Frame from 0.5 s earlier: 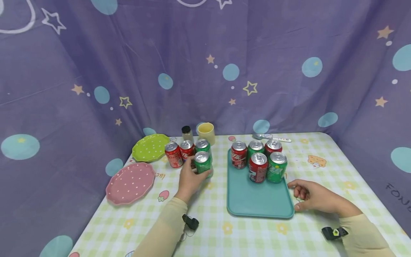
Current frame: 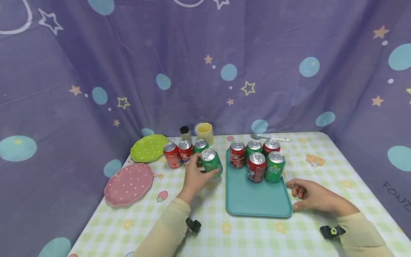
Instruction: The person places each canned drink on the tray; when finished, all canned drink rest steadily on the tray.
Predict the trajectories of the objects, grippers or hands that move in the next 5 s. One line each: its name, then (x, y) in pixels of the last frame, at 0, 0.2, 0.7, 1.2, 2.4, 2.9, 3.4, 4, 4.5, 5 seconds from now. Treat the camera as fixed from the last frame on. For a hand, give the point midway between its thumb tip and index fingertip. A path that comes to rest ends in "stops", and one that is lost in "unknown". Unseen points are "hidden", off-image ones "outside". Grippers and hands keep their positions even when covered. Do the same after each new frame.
green soda can: (211, 163) (218, 163) (235, 166) stops
red cola can: (172, 155) (172, 155) (172, 155) (172, 155) (172, 155) (171, 155) (157, 142) (188, 138) (241, 165) (269, 182)
left hand: (208, 162) (214, 162) (231, 165) (234, 165) (166, 147) (166, 151) (152, 138) (183, 134) (238, 160) (267, 180)

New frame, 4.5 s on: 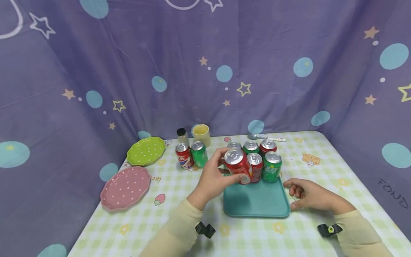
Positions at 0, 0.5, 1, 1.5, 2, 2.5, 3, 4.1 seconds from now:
red cola can: (238, 166) (266, 182) (274, 184) stops
left hand: (234, 161) (264, 180) (272, 181) (273, 178) (273, 178) (260, 170) (201, 141) (178, 152)

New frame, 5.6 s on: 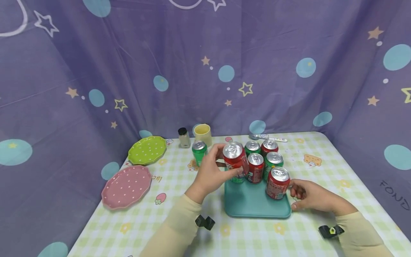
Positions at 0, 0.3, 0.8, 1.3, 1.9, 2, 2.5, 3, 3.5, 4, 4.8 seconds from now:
red cola can with blue and white graphic: (236, 159) (249, 171) (257, 182) stops
green soda can: (200, 153) (200, 153) (200, 153) (200, 153) (200, 153) (200, 153) (200, 153) (200, 154) (200, 154) (195, 153) (226, 176)
left hand: (231, 157) (245, 169) (254, 181) (254, 181) (253, 181) (253, 181) (212, 148) (192, 148) (196, 152) (192, 152) (224, 176)

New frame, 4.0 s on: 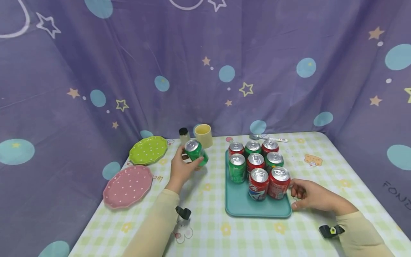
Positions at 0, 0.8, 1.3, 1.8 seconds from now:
green soda can: (196, 153) (227, 176) (234, 183) (238, 184)
left hand: (192, 152) (225, 175) (231, 182) (234, 183)

